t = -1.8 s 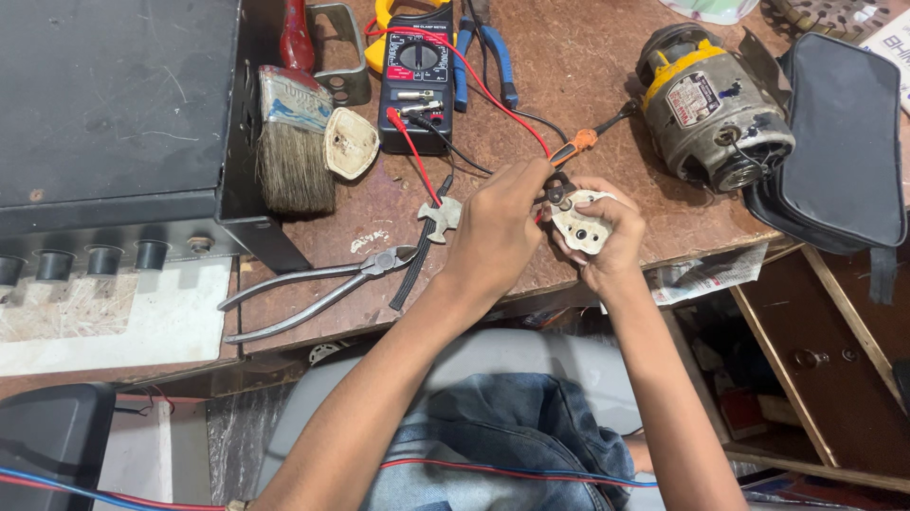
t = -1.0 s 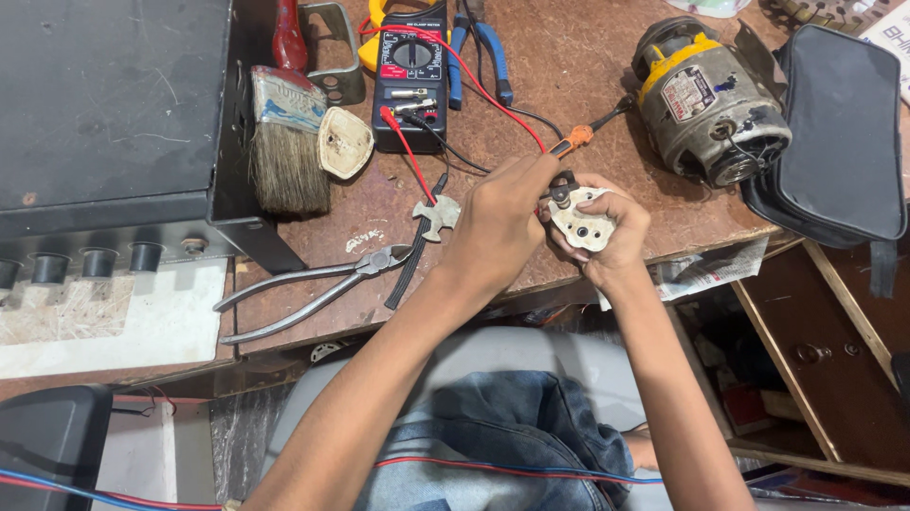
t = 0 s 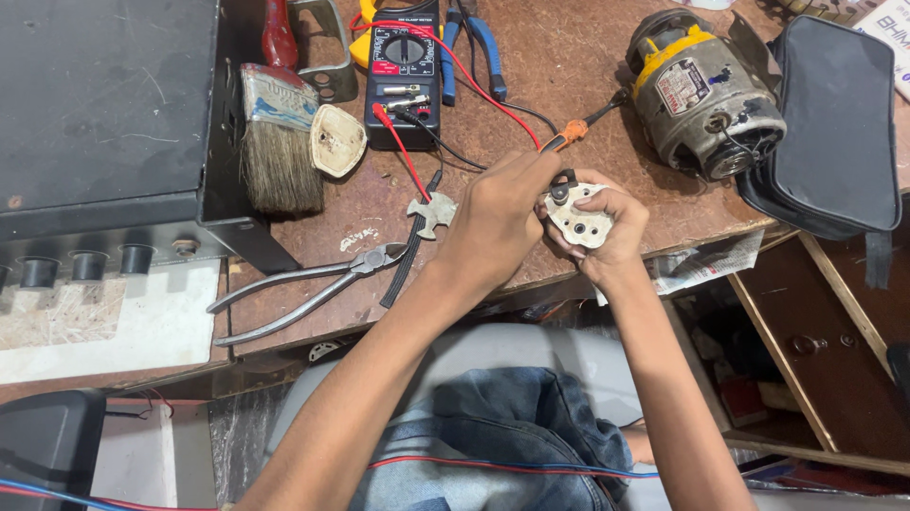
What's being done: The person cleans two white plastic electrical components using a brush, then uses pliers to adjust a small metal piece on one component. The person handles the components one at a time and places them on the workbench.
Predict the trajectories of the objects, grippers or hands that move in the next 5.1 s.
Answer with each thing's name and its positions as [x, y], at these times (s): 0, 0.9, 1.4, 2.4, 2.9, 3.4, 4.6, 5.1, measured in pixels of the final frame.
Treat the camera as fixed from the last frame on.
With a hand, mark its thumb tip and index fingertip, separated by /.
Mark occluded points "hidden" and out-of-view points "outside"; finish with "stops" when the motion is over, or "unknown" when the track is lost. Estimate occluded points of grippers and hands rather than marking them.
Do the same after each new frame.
white plastic plug base: [579, 216] [576, 217] [577, 218] [576, 215] [597, 205] [589, 211] [633, 233] [633, 238]
brown slotted rectangular block: [560, 183] [556, 185] [558, 185] [559, 182] [532, 142] [508, 115] [550, 220] [569, 201]
left hand: [533, 198]/[547, 176] [531, 201]/[542, 175] [533, 200]/[545, 174] [531, 196]/[550, 166] [508, 155]/[521, 126] [507, 113]/[506, 102] [527, 226]/[552, 202] [571, 230]/[556, 201]
right hand: [590, 201]/[560, 182] [587, 202]/[555, 185] [590, 202]/[558, 183] [589, 198]/[560, 180] [612, 190]/[599, 173] [604, 194]/[595, 180] [652, 225]/[645, 198] [655, 227]/[648, 203]

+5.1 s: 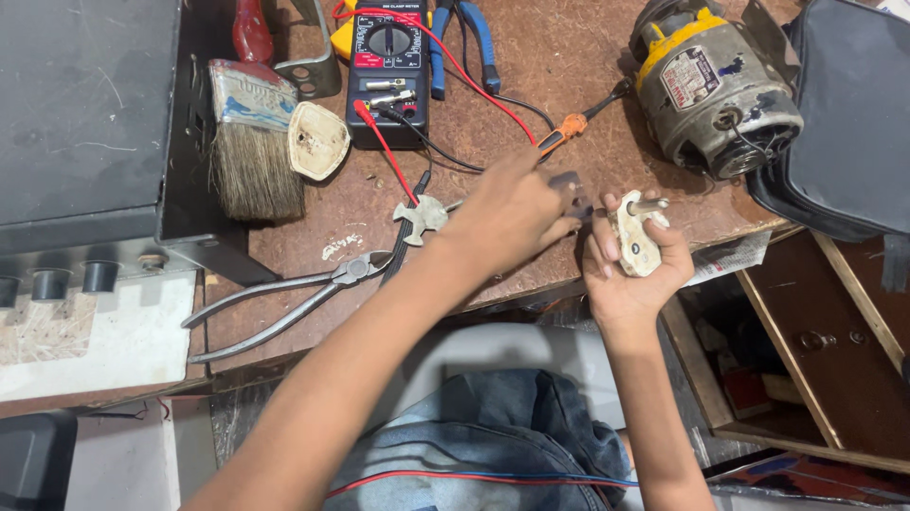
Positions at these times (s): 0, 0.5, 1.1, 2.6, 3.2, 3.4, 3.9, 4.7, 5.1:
white plastic plug base: [636, 234] [643, 243] [647, 240] [560, 205] [524, 198] [540, 201] [534, 195] stops
brown slotted rectangular block: [569, 197] [627, 181] [618, 182] [494, 135] stops
small metal plug pin: [392, 98] [392, 98] [392, 98] hidden [416, 79] [474, 164] [511, 207] [520, 203] [514, 208]
left hand: [571, 226]/[556, 196] [619, 198]/[610, 190] [622, 201]/[619, 187] [423, 85]/[414, 53] [419, 100]/[410, 66] [471, 171]/[473, 155] [491, 208]/[502, 191] [505, 209]/[494, 179] [507, 210]/[503, 190]
right hand: [659, 222]/[652, 197] [671, 231]/[661, 215] [677, 226]/[661, 210] [589, 163]/[574, 190] [540, 177]/[550, 178] [542, 189]/[556, 170] [520, 212]/[531, 193] [537, 206]/[545, 194] [529, 209]/[536, 197]

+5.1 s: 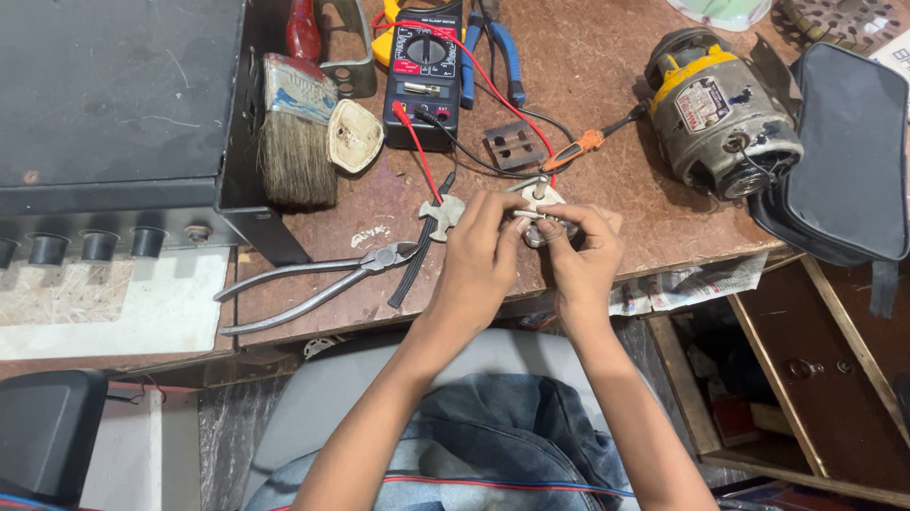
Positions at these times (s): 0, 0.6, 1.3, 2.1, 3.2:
left hand: [520, 218]/[517, 200] [517, 221]/[515, 215] [505, 220]/[496, 223] [508, 213]/[495, 213] [534, 240]/[529, 211]
right hand: [537, 222]/[545, 210] [530, 228]/[538, 218] [529, 230]/[533, 217] [535, 223]/[542, 211] [594, 207]/[595, 202]

